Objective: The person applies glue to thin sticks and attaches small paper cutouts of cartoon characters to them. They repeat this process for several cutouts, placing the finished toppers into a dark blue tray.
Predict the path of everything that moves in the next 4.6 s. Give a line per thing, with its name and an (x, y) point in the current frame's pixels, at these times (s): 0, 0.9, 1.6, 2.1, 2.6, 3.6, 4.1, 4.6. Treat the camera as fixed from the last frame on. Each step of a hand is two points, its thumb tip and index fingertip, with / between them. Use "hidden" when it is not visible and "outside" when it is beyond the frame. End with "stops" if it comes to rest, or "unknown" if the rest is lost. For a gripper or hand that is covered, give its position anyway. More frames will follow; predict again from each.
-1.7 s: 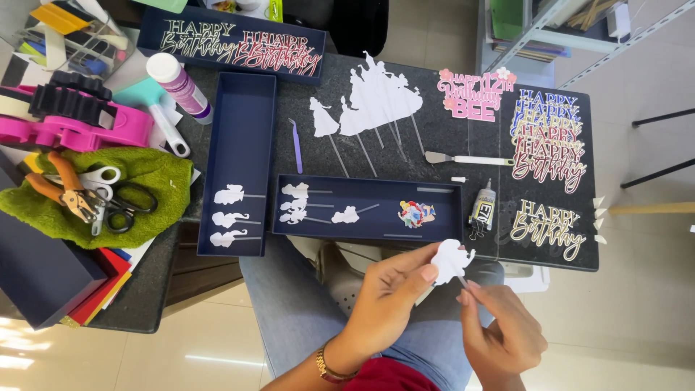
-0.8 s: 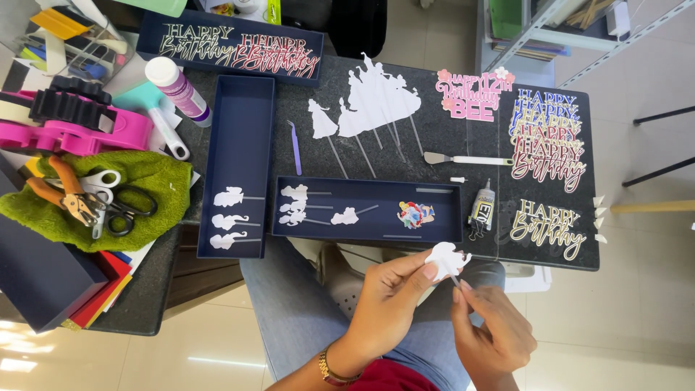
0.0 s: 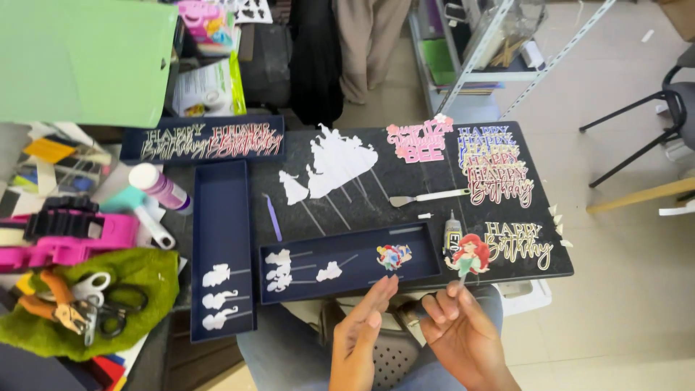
red-haired mermaid cutout topper: (470, 256) (440, 273) (448, 264) (432, 229) (382, 169) (218, 252) stops
left hand: (377, 314)/(386, 279) (428, 286)/(428, 266) (368, 286)/(376, 259) (322, 323)/(337, 291) unknown
right hand: (462, 293)/(453, 296) (436, 308)/(426, 312) (442, 302)/(433, 307) (427, 262)/(419, 265) (384, 200)/(379, 200) (234, 247)/(235, 247) (237, 249)/(236, 243) (353, 214)/(351, 207)

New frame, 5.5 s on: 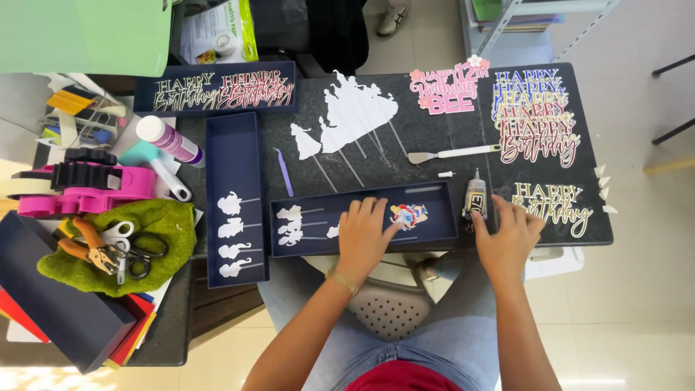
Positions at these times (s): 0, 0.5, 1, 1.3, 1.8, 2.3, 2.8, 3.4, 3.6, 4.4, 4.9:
glue tube with binder clip: (476, 198) (476, 198) (476, 198) (476, 198) (477, 201) (492, 195) (549, 243) (546, 287) (552, 296) (520, 302) (515, 296)
thin clear stick: (405, 239) hidden hidden hidden (421, 234) (380, 250) (428, 286) (435, 306) (439, 318) (449, 331) (449, 332)
left hand: (397, 226)/(386, 204) (402, 221)/(395, 208) (389, 225)/(387, 214) (385, 222)/(383, 214) (413, 240)/(418, 236) (380, 254)/(389, 247) (423, 290)/(433, 286) (429, 319)/(440, 315) (431, 331)/(445, 325) (435, 342)/(452, 337) (434, 343)/(451, 338)
right hand: (476, 213)/(492, 200) (413, 243)/(412, 230) (412, 253)/(413, 244) (417, 247)/(415, 243) (470, 207)/(464, 196) (512, 192)/(487, 175) (542, 240)/(509, 237) (522, 306)/(497, 282) (535, 308)/(505, 287) (492, 299)/(468, 295) (488, 287)/(467, 287)

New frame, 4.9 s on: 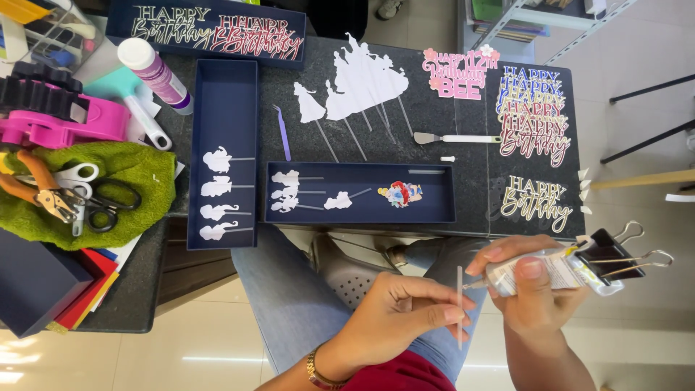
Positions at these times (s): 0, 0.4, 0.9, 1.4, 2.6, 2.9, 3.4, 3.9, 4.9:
glue tube with binder clip: (538, 273) (536, 265) (538, 261) (539, 277) (480, 220) (471, 193) stops
thin clear stick: (459, 306) (461, 307) (462, 306) (462, 306) (326, 258) (329, 268) (408, 262) (445, 260) (453, 237)
left hand: (460, 313)/(474, 309) (463, 314)/(475, 310) (462, 314)/(475, 309) (463, 314)/(474, 308) (333, 266)/(340, 254) (333, 274)/(340, 265) (411, 264)/(419, 259) (402, 221)/(402, 200) (397, 192)/(401, 191)
right hand: (527, 259)/(495, 260) (527, 252)/(495, 254) (529, 246)/(497, 249) (528, 263)/(496, 262) (497, 216)/(473, 202) (484, 192)/(463, 181) (436, 265)/(420, 259) (447, 273)/(438, 269) (453, 248)/(446, 245)

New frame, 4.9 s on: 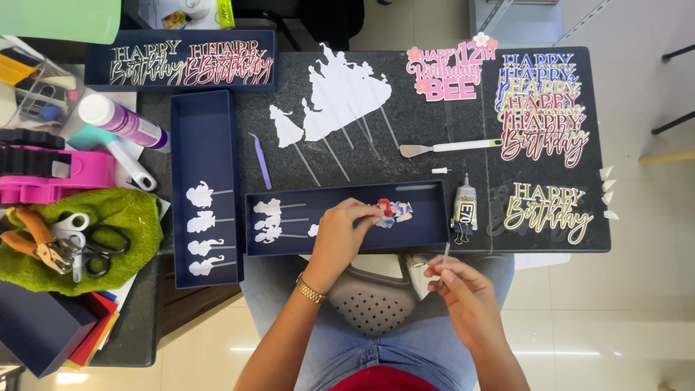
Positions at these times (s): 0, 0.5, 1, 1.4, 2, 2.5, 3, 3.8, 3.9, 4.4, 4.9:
blonde princess cutout in blue dress: (380, 217) (409, 267) (406, 282) (400, 313) (406, 321) (408, 321) (407, 321) (454, 317) (466, 296) (460, 284) (443, 293)
thin clear stick: (444, 262) (446, 268) (427, 313) (435, 342) (423, 347) (424, 348) (424, 347) (461, 331) (466, 329) (460, 324) (449, 325)
left hand: (378, 218)/(383, 216) (401, 258)/(405, 242) (414, 304)/(416, 270) (402, 334)/(416, 296) (407, 345)/(425, 306) (408, 346)/(425, 307) (408, 345)/(426, 308) (389, 356)/(425, 276) (388, 323)/(419, 272) (395, 306)/(401, 290) (423, 312)/(421, 287)
right hand: (445, 274)/(437, 271) (443, 279)/(435, 278) (431, 328)/(425, 320) (438, 360)/(439, 346) (427, 359)/(434, 353) (424, 357)/(432, 349) (427, 350)/(430, 347) (459, 357)/(446, 348) (471, 336)/(456, 337) (463, 326)/(453, 333) (452, 324)/(443, 332)

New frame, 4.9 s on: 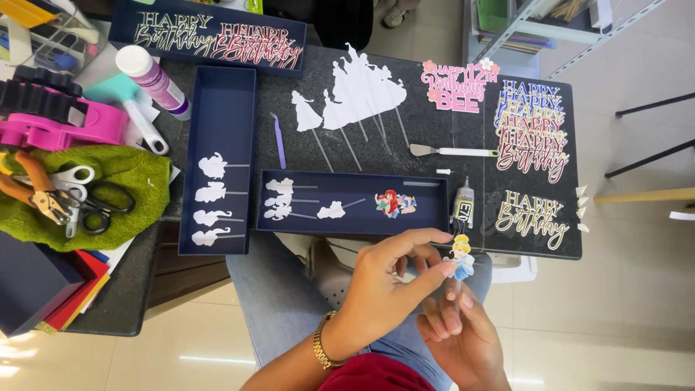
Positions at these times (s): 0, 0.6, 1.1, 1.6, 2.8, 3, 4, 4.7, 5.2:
blonde princess cutout in blue dress: (460, 258) (456, 258) (454, 259) (453, 259) (437, 259) (435, 257) (470, 260) (417, 211) (214, 140)
thin clear stick: (457, 294) (455, 295) (453, 296) (453, 297) (448, 282) (446, 281) (468, 276) (411, 244) (239, 144)
left hand: (452, 265)/(451, 243) (449, 266)/(448, 237) (448, 269)/(443, 230) (430, 255)/(430, 225) (430, 276)/(446, 256) (427, 268)/(445, 254) (408, 270)/(428, 241) (295, 317)/(303, 303) (285, 321)/(297, 305)
right hand: (460, 294)/(452, 301) (457, 293)/(449, 299) (455, 294)/(447, 300) (455, 294)/(448, 300) (448, 288)/(455, 283) (448, 286)/(453, 284) (463, 291)/(461, 286) (408, 247)/(403, 254) (236, 146)/(238, 142)

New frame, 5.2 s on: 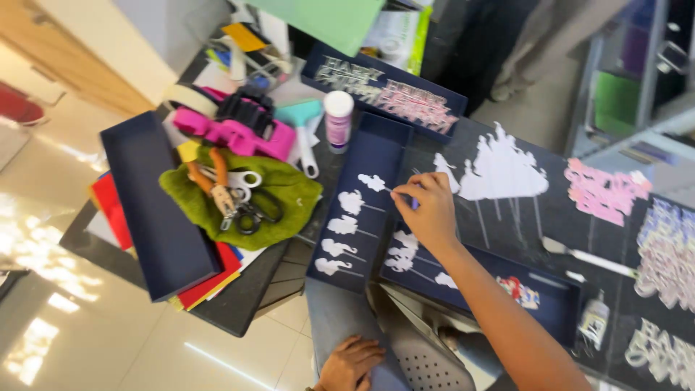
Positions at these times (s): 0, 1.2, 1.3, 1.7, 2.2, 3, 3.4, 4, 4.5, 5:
glue tube with binder clip: (594, 320) (594, 320) (594, 320) (594, 320) (594, 320) outside outside outside (662, 363) (659, 384)
blonde princess cutout in blue dress: (372, 182) (354, 191) stops
thin clear stick: (393, 192) (376, 198) stops
thin clear stick: hidden hidden hidden hidden hidden hidden hidden (508, 294) (474, 303) (492, 334)
left hand: (374, 374)/(384, 359) (367, 372)/(378, 357) (368, 370)/(379, 355) (466, 333)/(482, 327) (514, 298)/(505, 287) (538, 285)/(540, 296) (524, 273)/(529, 289) (518, 314)/(520, 314) (482, 314)/(480, 311) (494, 333)/(499, 342)
right hand: (394, 194)/(396, 192) (421, 202)/(420, 196) (473, 219)/(473, 213) (611, 349)/(614, 344) (615, 358)/(625, 350) outside outside outside (682, 353)/(651, 352) outside/(652, 372)

